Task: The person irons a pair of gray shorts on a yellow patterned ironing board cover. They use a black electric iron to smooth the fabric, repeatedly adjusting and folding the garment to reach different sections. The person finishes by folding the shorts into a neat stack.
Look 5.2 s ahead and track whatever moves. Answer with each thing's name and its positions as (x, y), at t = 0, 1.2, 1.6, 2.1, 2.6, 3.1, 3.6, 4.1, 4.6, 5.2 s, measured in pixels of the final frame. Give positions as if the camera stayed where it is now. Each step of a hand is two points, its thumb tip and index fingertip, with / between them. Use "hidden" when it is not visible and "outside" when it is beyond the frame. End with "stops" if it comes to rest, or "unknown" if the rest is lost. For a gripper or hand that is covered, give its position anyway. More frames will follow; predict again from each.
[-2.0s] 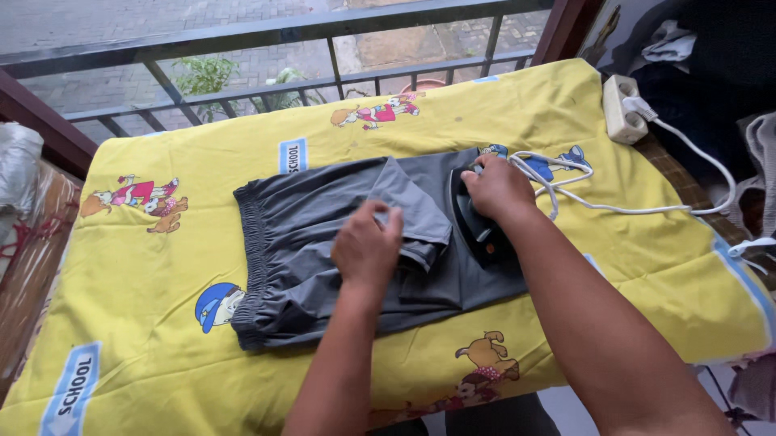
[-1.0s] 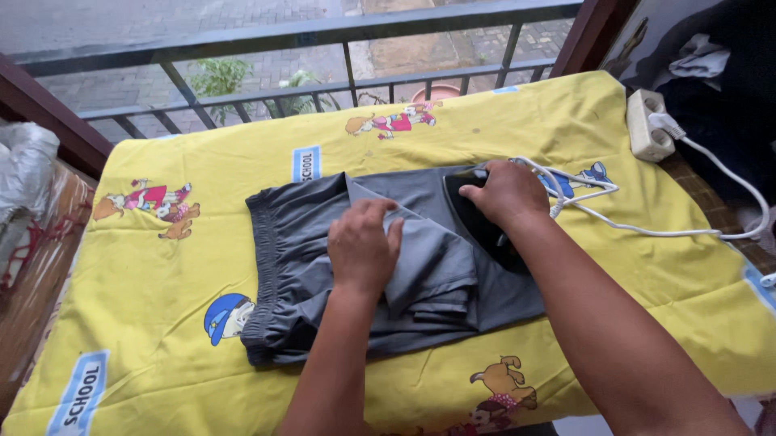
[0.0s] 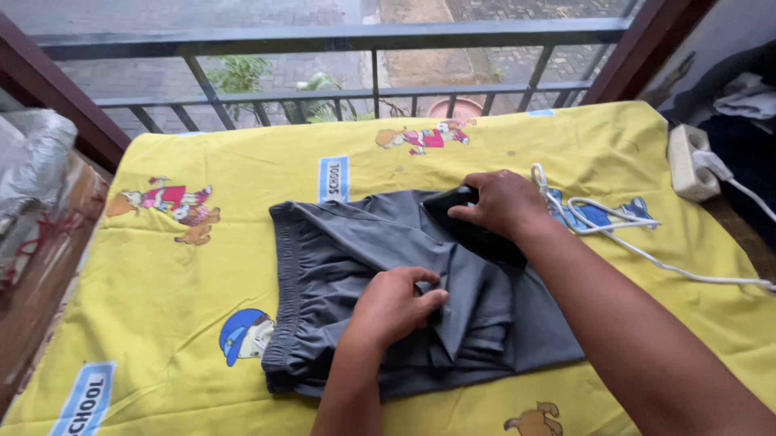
black electric iron: (481, 225) (458, 215) (438, 216) (412, 212) (402, 214) (357, 198) (436, 211) (499, 217) (557, 212) (628, 189)
left hand: (443, 298)/(440, 284) (330, 189)/(332, 190) (376, 232)/(357, 207) (363, 247)/(315, 208) (363, 251)/(310, 205) (364, 253)/(315, 207) (364, 251)/(330, 217) stops
right hand: (453, 212)/(462, 195) (428, 208)/(435, 190) (409, 213)/(413, 194) (381, 209)/(392, 189) (373, 216)/(378, 194) (324, 201)/(335, 184) (401, 206)/(412, 188) (471, 207)/(479, 189) (531, 188)/(555, 182) (653, 183)/(656, 198)

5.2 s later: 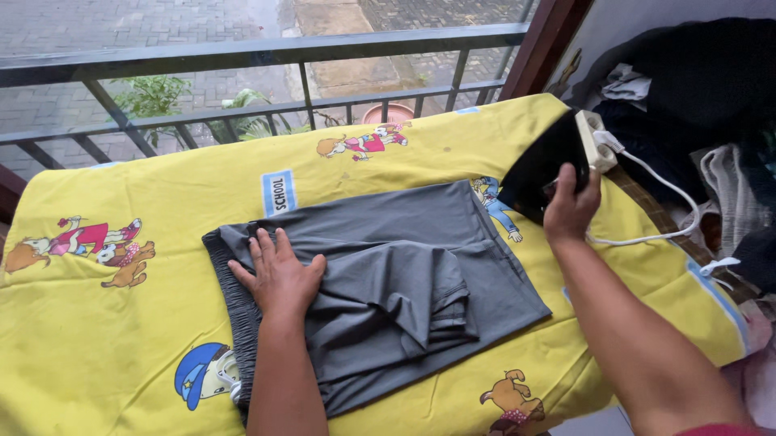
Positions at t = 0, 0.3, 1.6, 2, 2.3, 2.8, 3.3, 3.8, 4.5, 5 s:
gray shorts: (370, 293) (370, 293) (367, 291) (367, 289) (368, 290) (368, 288) (370, 290) (381, 293) (424, 300) (390, 312)
left hand: (320, 258)/(278, 233) (318, 248)/(276, 228) (336, 264)/(324, 234) (369, 280)/(346, 231) (372, 292)/(359, 235) (473, 327)/(460, 327) (512, 335)/(495, 316) (496, 311)/(495, 297) (457, 344)/(441, 321) (355, 396)/(339, 375)
right hand: (566, 163)/(571, 175) (558, 195)/(614, 175) (510, 282)/(501, 255) (436, 288)/(439, 250) (468, 274)/(487, 237) (460, 276)/(479, 239) (468, 238)/(492, 214) (451, 210)/(454, 220) (443, 175)/(445, 182) (324, 221)/(329, 231)

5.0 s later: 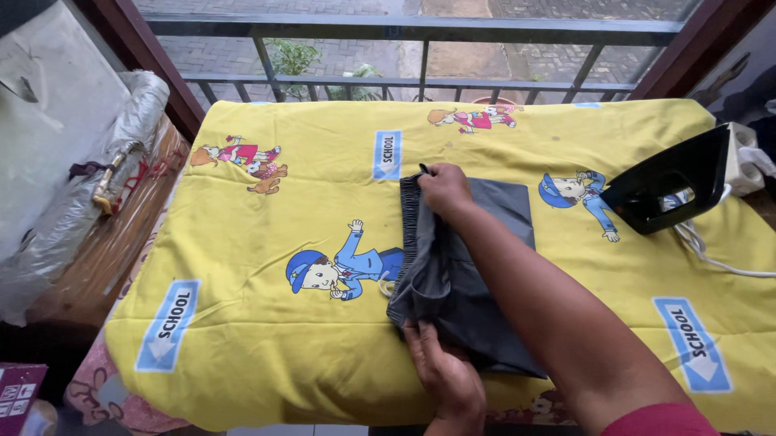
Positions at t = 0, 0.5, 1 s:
left hand: (421, 327)/(409, 310) (433, 336)/(389, 316) (480, 320)/(482, 291)
right hand: (424, 179)/(425, 190) (406, 231)/(404, 182) (436, 229)/(433, 202)

